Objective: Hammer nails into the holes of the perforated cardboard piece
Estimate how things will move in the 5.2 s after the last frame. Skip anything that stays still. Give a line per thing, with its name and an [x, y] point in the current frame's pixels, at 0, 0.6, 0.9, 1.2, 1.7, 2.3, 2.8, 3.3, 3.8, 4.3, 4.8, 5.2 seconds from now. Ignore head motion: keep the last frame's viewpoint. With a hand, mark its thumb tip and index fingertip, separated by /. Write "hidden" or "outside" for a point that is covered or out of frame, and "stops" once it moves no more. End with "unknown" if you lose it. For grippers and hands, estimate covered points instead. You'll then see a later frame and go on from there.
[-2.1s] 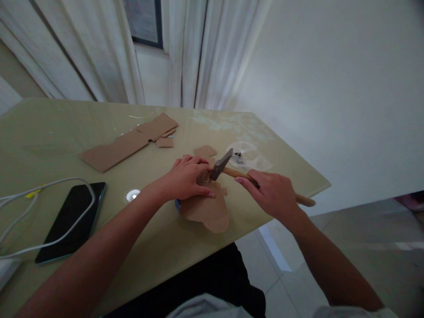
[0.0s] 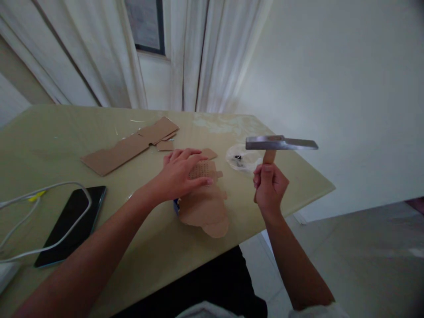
wooden-handled hammer: [268, 162] [254, 146] [242, 143] [221, 150] [219, 160] [218, 163] [219, 160] [213, 146] stops
perforated cardboard piece: [203, 200] [205, 195] [202, 193] [199, 189] [197, 187] [198, 186] [198, 185] [201, 184] [201, 185] [201, 187] [208, 180] [200, 173]
left hand: [210, 178]/[206, 160] [193, 179]/[191, 181] [188, 180]/[186, 182] [185, 180]/[182, 181] [182, 179]/[181, 180] [183, 178]/[182, 186] [181, 176]/[184, 182] [186, 180]/[186, 180] [187, 182]/[189, 183] [187, 185]/[187, 189] unknown
right hand: [268, 164]/[256, 176] [253, 149]/[243, 156] [229, 152]/[232, 162] [220, 163]/[229, 170] [220, 172]/[227, 176] [223, 173]/[227, 173] [221, 159]/[222, 168] [207, 172]/[210, 178] [207, 176]/[211, 177] [207, 180]/[210, 177] [216, 170]/[213, 169] [208, 162]/[206, 161]

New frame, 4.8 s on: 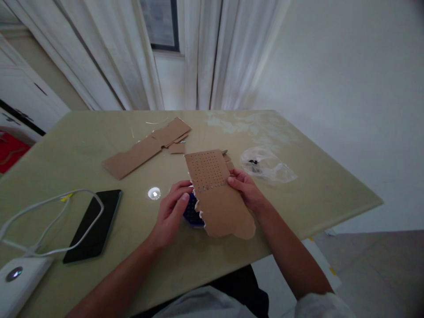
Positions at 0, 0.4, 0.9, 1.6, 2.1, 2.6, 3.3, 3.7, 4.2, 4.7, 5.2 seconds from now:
perforated cardboard piece: [217, 194] [206, 190] [206, 193] [203, 192] [205, 194] [203, 193] [205, 190] [204, 191] [205, 191] [209, 186] [211, 188]
small metal nail: hidden hidden hidden hidden [190, 189] [190, 187] [189, 185] [187, 186] [182, 202] [164, 179] [158, 181]
right hand: [228, 180]/[225, 176] [217, 173]/[217, 170] [210, 185]/[204, 176] [207, 186]/[205, 184] [207, 185]/[206, 185] [206, 186]/[206, 187] [206, 184]/[205, 182] [205, 184]/[204, 181] [205, 186]/[205, 184] [213, 178]/[212, 177] [215, 179]/[213, 178]

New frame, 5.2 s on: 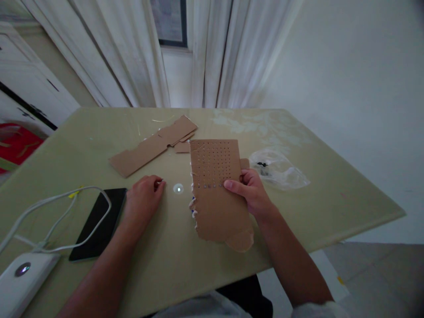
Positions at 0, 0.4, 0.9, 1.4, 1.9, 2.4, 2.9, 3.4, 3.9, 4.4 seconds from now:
perforated cardboard piece: [219, 193] [218, 193] [218, 193] [212, 203] [212, 205] [210, 197] [210, 196] [208, 198] [212, 194] [215, 193]
small metal nail: hidden hidden hidden hidden hidden hidden [198, 193] [196, 196] [175, 176] [168, 182]
left hand: [162, 181]/[162, 184] [162, 181]/[161, 183] [173, 180]/[174, 177] [191, 201]/[191, 203] [188, 203]/[189, 209] [186, 197]/[189, 197] [192, 196]/[196, 194] [187, 203]/[194, 206] [172, 177]/[170, 180] [171, 182]/[169, 181]
right hand: [224, 183]/[221, 181] [224, 183]/[221, 181] [224, 185]/[220, 182] [219, 196]/[215, 189] [217, 199]/[213, 194] [214, 194]/[212, 191] [211, 195]/[210, 189] [210, 198]/[208, 192] [216, 189]/[215, 185] [219, 186]/[218, 183]

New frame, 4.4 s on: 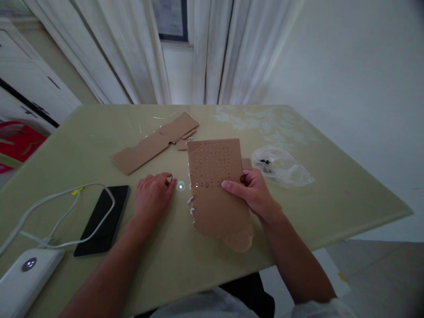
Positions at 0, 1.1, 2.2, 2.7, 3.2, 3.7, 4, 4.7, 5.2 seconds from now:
perforated cardboard piece: [218, 191] [217, 194] [212, 202] [212, 204] [213, 194] [209, 197] [208, 197] [209, 196] [215, 194]
small metal nail: [170, 179] [156, 180] stops
small metal nail: hidden hidden hidden hidden hidden [199, 193] [198, 195] [195, 194] [170, 177]
left hand: [173, 180]/[171, 179] [185, 187]/[188, 183] [194, 197]/[198, 199] [195, 200]/[198, 204] [180, 189]/[180, 177] [191, 197]/[197, 196] [188, 200]/[195, 202] [185, 200]/[191, 206] [168, 179]/[167, 182]
right hand: [222, 184]/[220, 181] [223, 188]/[219, 183] [220, 199]/[216, 192] [217, 200]/[214, 194] [217, 192]/[215, 188] [212, 198]/[212, 192] [211, 198]/[211, 194] [211, 197]/[210, 191] [221, 189]/[217, 182]

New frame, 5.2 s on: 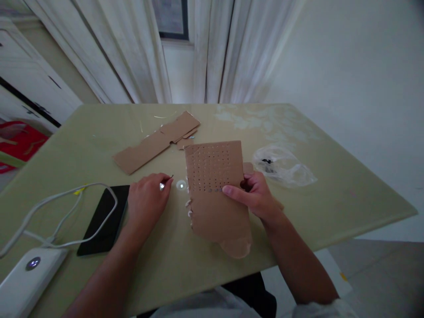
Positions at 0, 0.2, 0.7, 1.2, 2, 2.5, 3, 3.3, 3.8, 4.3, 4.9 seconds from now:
perforated cardboard piece: [217, 194] [218, 196] [218, 197] [219, 196] [215, 202] [209, 210] [206, 206] [215, 196] [210, 201] [210, 201] [217, 192]
small metal nail: hidden hidden hidden hidden hidden hidden hidden hidden [204, 201] [203, 199] [162, 174]
left hand: [170, 179]/[168, 182] [167, 182]/[165, 181] [166, 181]/[165, 182] [174, 184]/[175, 180] [192, 200]/[193, 206] [193, 205]/[189, 216] [192, 203]/[193, 213] [174, 187]/[175, 179] [195, 201]/[202, 202] [194, 209]/[200, 212] [162, 176]/[160, 174]
right hand: [223, 190]/[219, 182] [225, 190]/[221, 182] [226, 192]/[220, 182] [228, 191]/[222, 181] [224, 201]/[219, 189] [218, 208]/[212, 198] [213, 207]/[209, 201] [219, 195]/[216, 188] [213, 203]/[212, 194] [212, 198]/[210, 194] [222, 185]/[220, 182]

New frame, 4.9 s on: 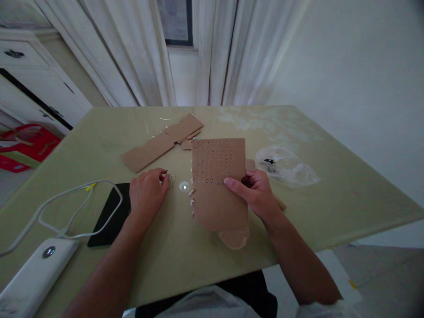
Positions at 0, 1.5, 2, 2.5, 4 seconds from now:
perforated cardboard piece: [219, 188] [210, 207] [206, 214] [209, 199] [217, 191]
small metal nail: hidden hidden hidden [210, 202] [163, 174]
right hand: [224, 181]/[222, 179] [220, 205]/[212, 198] [219, 212]/[212, 205] [218, 200]/[213, 193] [227, 188]/[222, 179]

